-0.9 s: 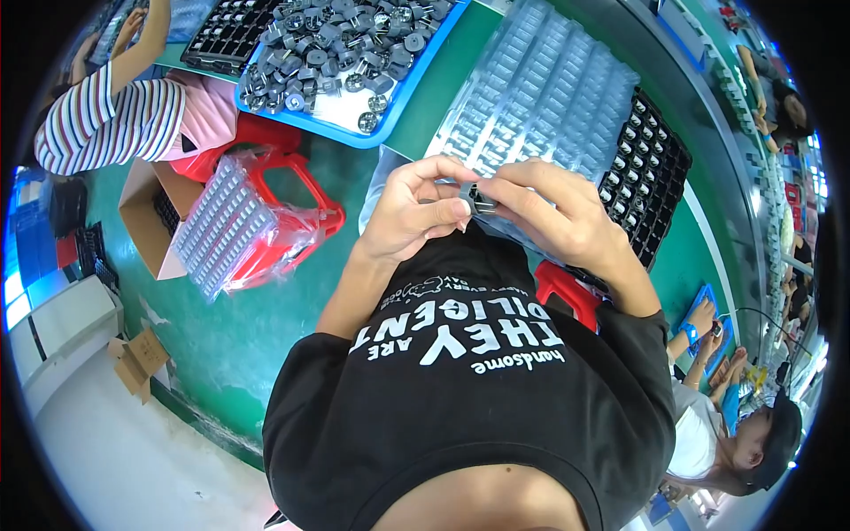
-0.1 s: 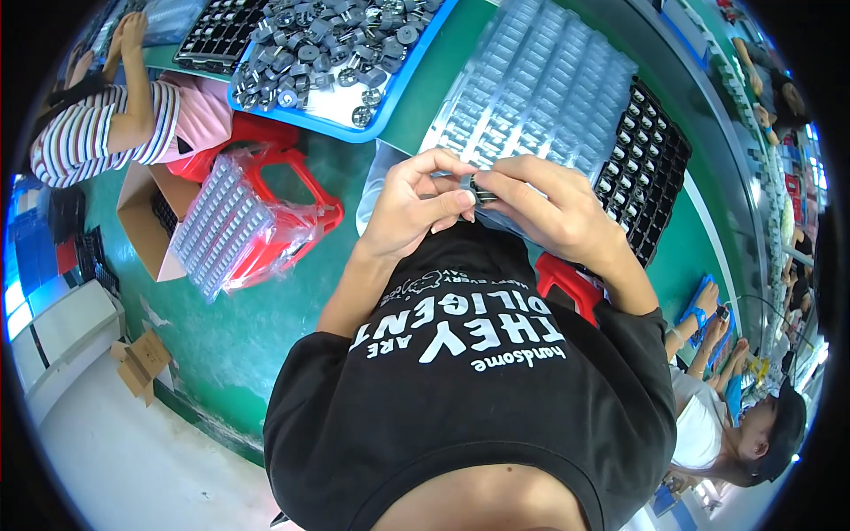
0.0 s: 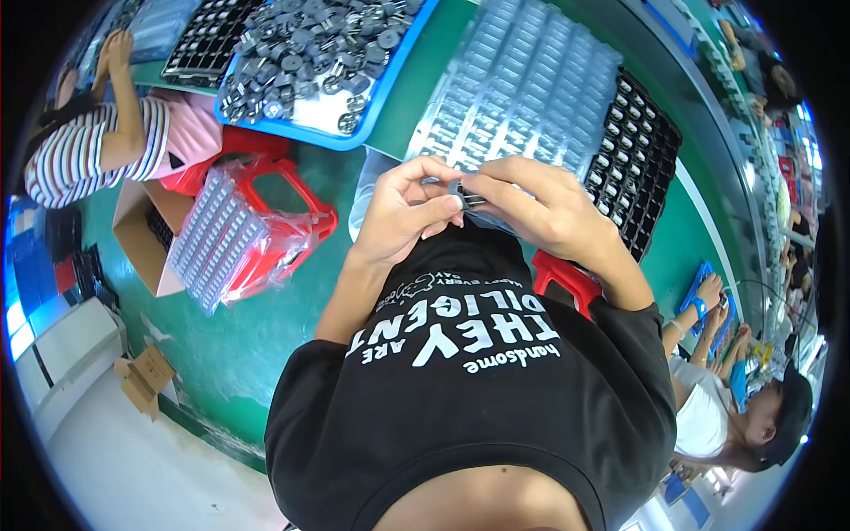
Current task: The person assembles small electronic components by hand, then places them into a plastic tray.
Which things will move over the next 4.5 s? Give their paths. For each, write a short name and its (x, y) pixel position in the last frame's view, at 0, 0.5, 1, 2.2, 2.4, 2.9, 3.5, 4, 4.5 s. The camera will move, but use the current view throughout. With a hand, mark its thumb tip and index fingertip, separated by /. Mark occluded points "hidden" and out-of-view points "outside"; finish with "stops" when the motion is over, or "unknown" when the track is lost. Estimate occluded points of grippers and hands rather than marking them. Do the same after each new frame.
round grey plug component with metal pins: (466, 194) (475, 199) (470, 224) (471, 229) (472, 230) (474, 231) (479, 234) (486, 228) (604, 254)
round grey plug component with metal pins: hidden hidden (420, 224) (419, 231) (419, 232) (422, 233) (427, 237) (441, 241) (483, 233)
left hand: (456, 202)/(457, 176) (464, 204)/(466, 183) (454, 233)/(469, 198) (456, 244)/(470, 205) (456, 244)/(470, 208) (465, 244)/(474, 207) (467, 238)/(480, 209) (478, 239)/(478, 209) (486, 236)/(503, 219)
right hand: (484, 208)/(473, 180) (505, 212)/(486, 185) (486, 240)/(478, 209) (494, 238)/(481, 215) (496, 239)/(482, 217) (498, 239)/(484, 217) (494, 242)/(483, 219) (504, 240)/(510, 230) (613, 266)/(616, 263)

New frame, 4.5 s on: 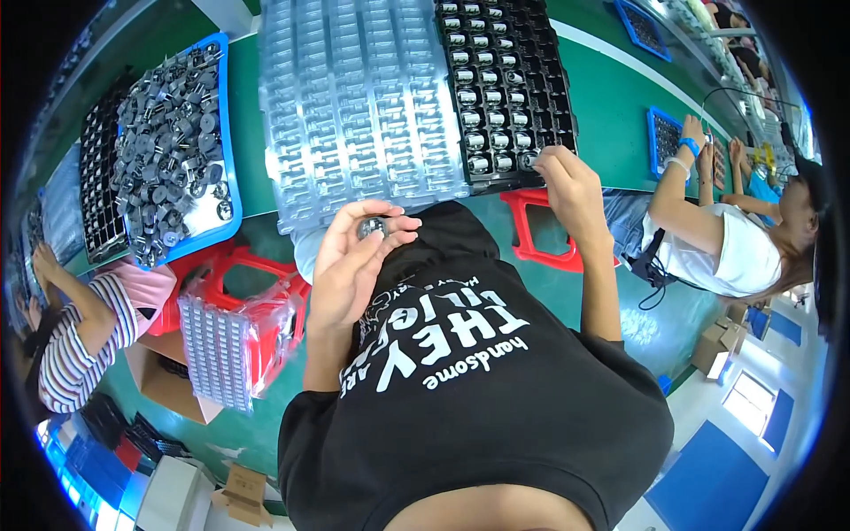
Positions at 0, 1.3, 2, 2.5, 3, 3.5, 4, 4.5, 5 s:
round grey plug component with metal pins: (372, 230) hidden hidden hidden (242, 339) (255, 330) hidden hidden hidden
clear plastic tray of small white parts: (216, 350) (216, 350) (219, 340) (220, 351) (214, 351) (220, 349) (214, 350) (214, 355) (208, 379)
left hand: (376, 231)/(384, 204) (262, 240)/(271, 236) (238, 328)/(261, 335) (241, 340)/(253, 347) (232, 346)/(235, 348) (240, 339)/(240, 333) (246, 385)/(251, 374) (242, 375)/(252, 378) (243, 402)/(249, 405)
right hand: (546, 167)/(545, 162) (429, 84)/(418, 73) (373, 133)/(358, 130) (350, 202)/(336, 203) (291, 326)/(291, 324) (222, 305)/(222, 304) (217, 315)/(209, 318) (217, 320)/(191, 316) (209, 347)/(181, 343)

